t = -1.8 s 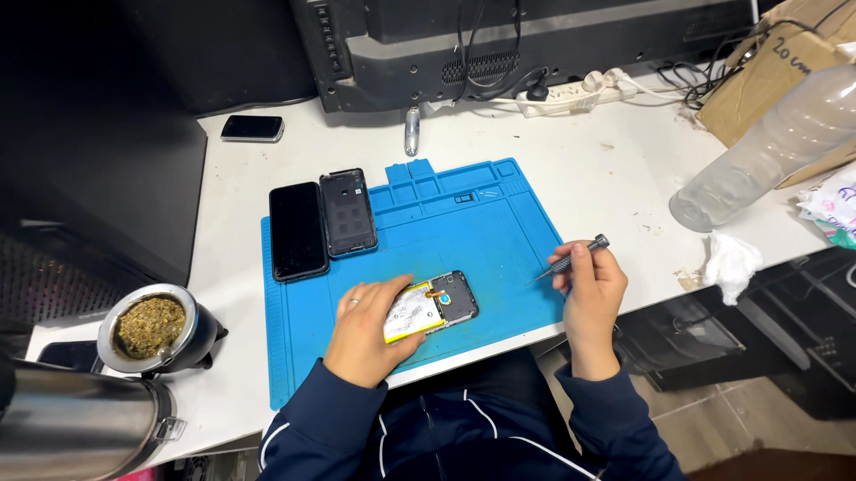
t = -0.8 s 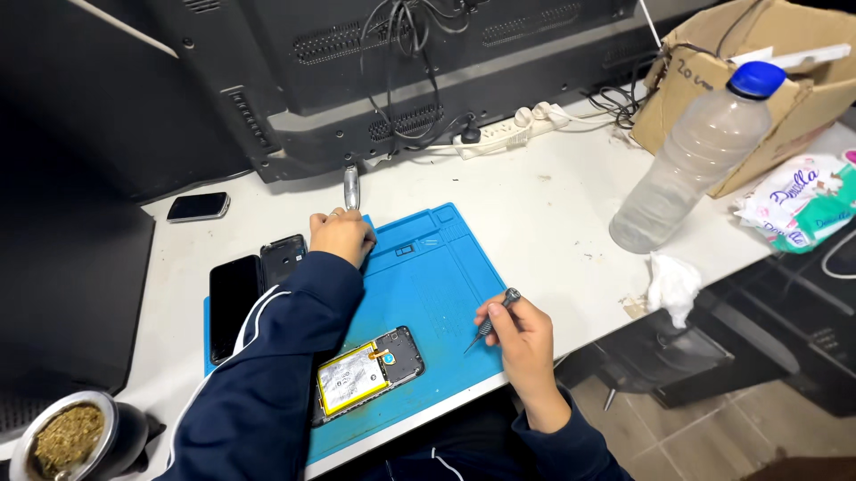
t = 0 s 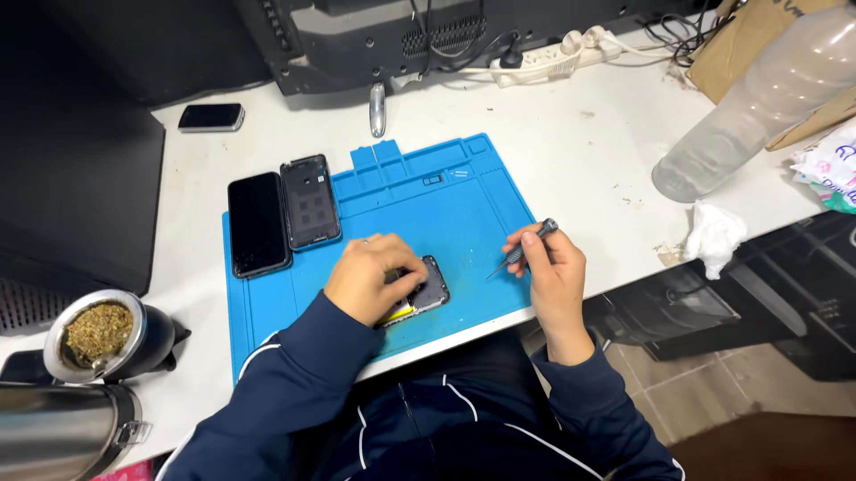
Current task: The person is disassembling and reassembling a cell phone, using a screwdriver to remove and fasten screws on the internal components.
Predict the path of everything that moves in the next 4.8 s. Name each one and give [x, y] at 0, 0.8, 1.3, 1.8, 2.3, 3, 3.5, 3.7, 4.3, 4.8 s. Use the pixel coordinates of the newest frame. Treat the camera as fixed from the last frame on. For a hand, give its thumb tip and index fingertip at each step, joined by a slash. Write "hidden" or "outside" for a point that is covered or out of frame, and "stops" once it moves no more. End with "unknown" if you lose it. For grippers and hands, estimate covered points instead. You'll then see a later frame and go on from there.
precision screwdriver: [522, 250] [516, 252] [516, 252] [515, 252] [502, 257] [472, 246] [469, 262] [468, 263] [462, 269] [457, 266]
opened phone with yellow-edged battery: [399, 294] [382, 288] [381, 286] [380, 288] [381, 287] [377, 298] stops
left hand: [419, 272]/[424, 273] [440, 291]/[443, 291] [441, 292]/[444, 292] [442, 292]/[443, 292] [440, 290]/[440, 290] [446, 339]/[433, 303] stops
right hand: [527, 231]/[512, 243] [521, 235]/[506, 247] [521, 235]/[506, 249] [517, 238]/[503, 247] [506, 246]/[492, 250] [471, 252]/[464, 240] [462, 268]/[458, 264] [461, 270]/[456, 266] [455, 276]/[449, 270] [441, 277]/[447, 272]

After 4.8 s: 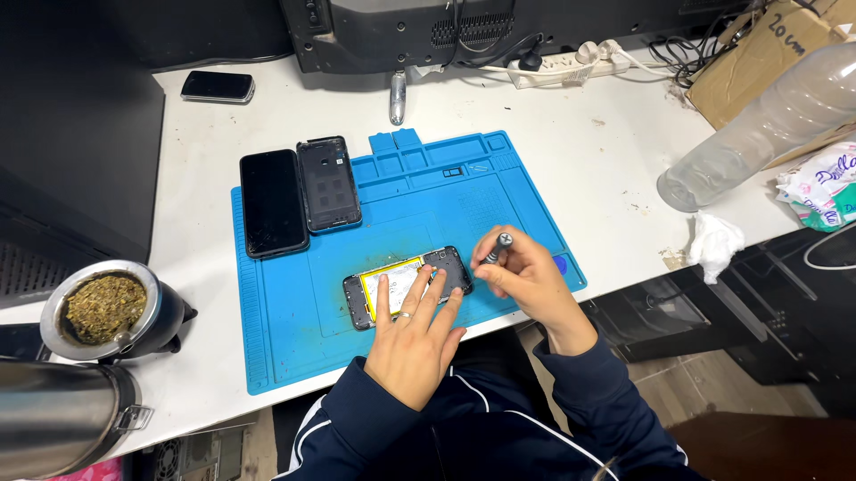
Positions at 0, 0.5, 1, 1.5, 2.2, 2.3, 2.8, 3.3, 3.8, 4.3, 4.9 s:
right hand: [475, 265]/[482, 261] [487, 254]/[493, 262] [481, 269]/[491, 266] [475, 267]/[500, 259] [492, 252]/[463, 245] [484, 259]/[469, 263] [478, 264]/[467, 264] [477, 251]/[483, 243] [485, 261]/[475, 270] [475, 255]/[502, 262] [487, 263]/[468, 252]

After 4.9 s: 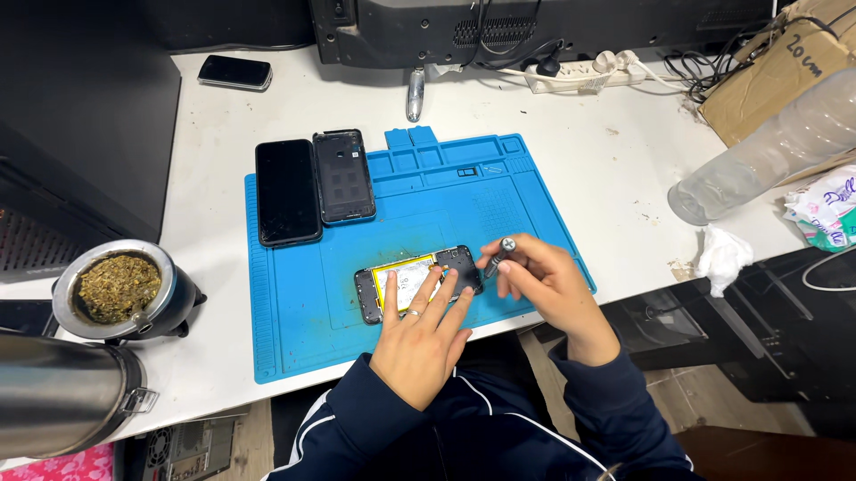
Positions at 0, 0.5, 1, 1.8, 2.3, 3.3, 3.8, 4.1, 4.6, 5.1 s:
precision screwdriver: [495, 262] [504, 257] [514, 259] [501, 256] [503, 254] [514, 260] [509, 263] [502, 268] [507, 260] [562, 241]
left hand: [470, 328]/[470, 291] [452, 334]/[454, 288] stops
right hand: [503, 263]/[484, 252] [500, 264]/[491, 255] [492, 259]/[511, 259] [500, 255]/[484, 263] [484, 256]/[491, 259] [513, 248]/[505, 257] [499, 260]/[493, 266] [504, 267]/[487, 267] [489, 264]/[503, 260] [562, 232]/[548, 248]

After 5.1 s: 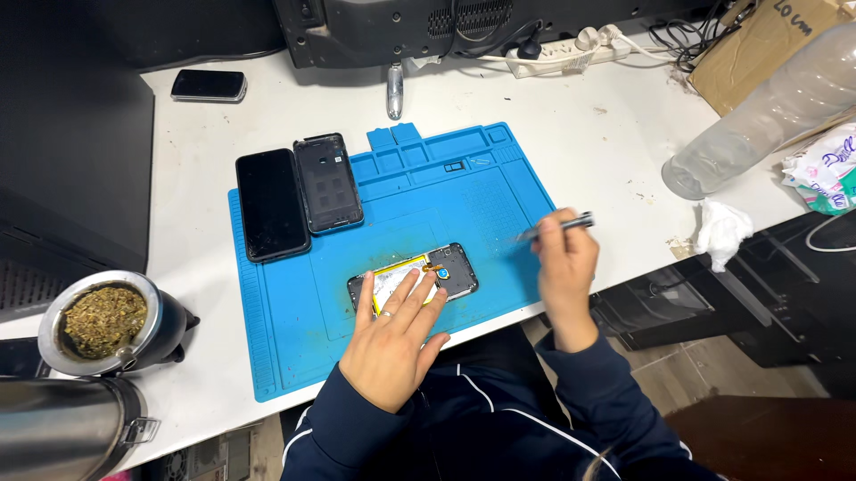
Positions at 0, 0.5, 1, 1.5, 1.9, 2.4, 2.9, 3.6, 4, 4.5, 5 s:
precision screwdriver: [551, 228] [587, 196] [571, 206] [567, 209] [565, 210] [564, 210] [563, 211] [563, 208] [563, 209] [560, 209] [556, 207]
left hand: [448, 333]/[444, 293] [447, 332]/[445, 291] [378, 189]/[385, 169] [382, 158]/[399, 156] [392, 150]/[400, 148] [406, 154]/[409, 157] [406, 142]/[407, 148] [415, 157]/[414, 158] [413, 149]/[416, 153] [407, 173]/[396, 177] [409, 256]/[416, 253]
right hand: [550, 219]/[538, 237] [580, 196]/[579, 187] [560, 207]/[557, 196] [560, 210]/[552, 202] [559, 210]/[550, 203] [559, 210]/[551, 203] [559, 211]/[549, 204] [559, 208]/[550, 203] [555, 209]/[548, 203] [554, 208]/[547, 201] [549, 205]/[544, 199]

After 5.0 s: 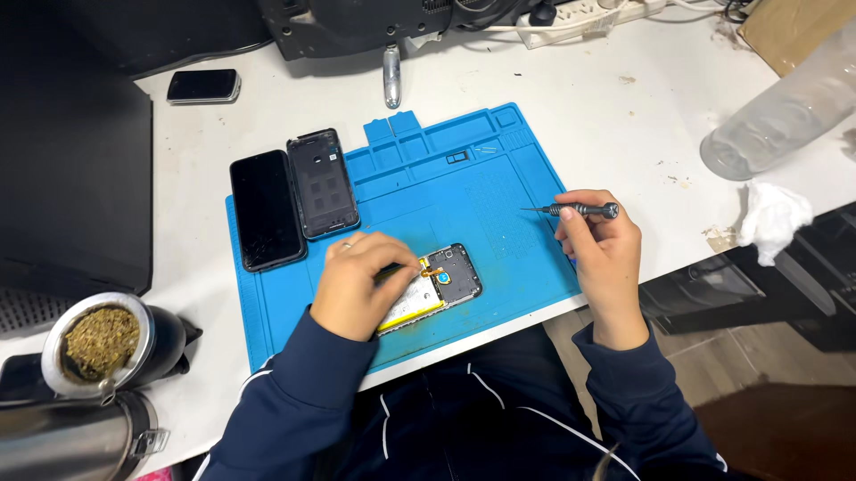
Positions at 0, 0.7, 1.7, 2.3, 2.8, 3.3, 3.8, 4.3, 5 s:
left hand: [411, 268]/[417, 266] [453, 253]/[455, 254] [361, 164]/[366, 152] [381, 142]/[394, 147] [413, 141]/[413, 144] [413, 136]/[415, 139] [402, 131]/[405, 137] [396, 134]/[397, 137] [397, 139]/[403, 142]
right hand: [565, 207]/[559, 200] [565, 208]/[557, 202] [565, 214]/[560, 203] [565, 228]/[553, 220] [568, 220]/[558, 212] stops

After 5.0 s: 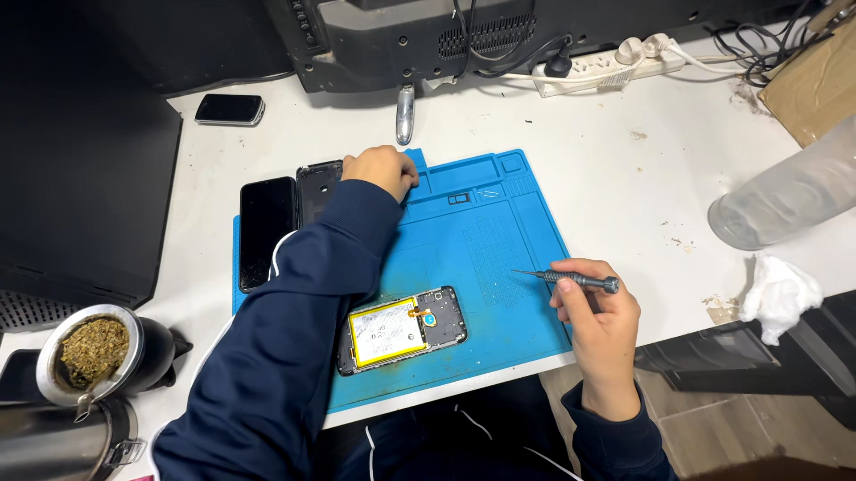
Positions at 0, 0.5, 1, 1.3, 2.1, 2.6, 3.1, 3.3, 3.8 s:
left hand: [404, 176]/[410, 178] [406, 177]/[408, 179] [410, 176]/[411, 179] [433, 240]/[434, 239] [449, 321]/[446, 319] [450, 321]/[444, 320] [453, 321]/[445, 320] [453, 321]/[445, 320] [415, 358]/[417, 334]
right hand: [563, 278]/[554, 270] [564, 277]/[554, 270] [563, 277]/[554, 269] [564, 273]/[556, 264] [556, 271]/[546, 262] [557, 271]/[546, 264] [555, 272]/[547, 264] [556, 272]/[547, 264] [537, 279]/[540, 260]

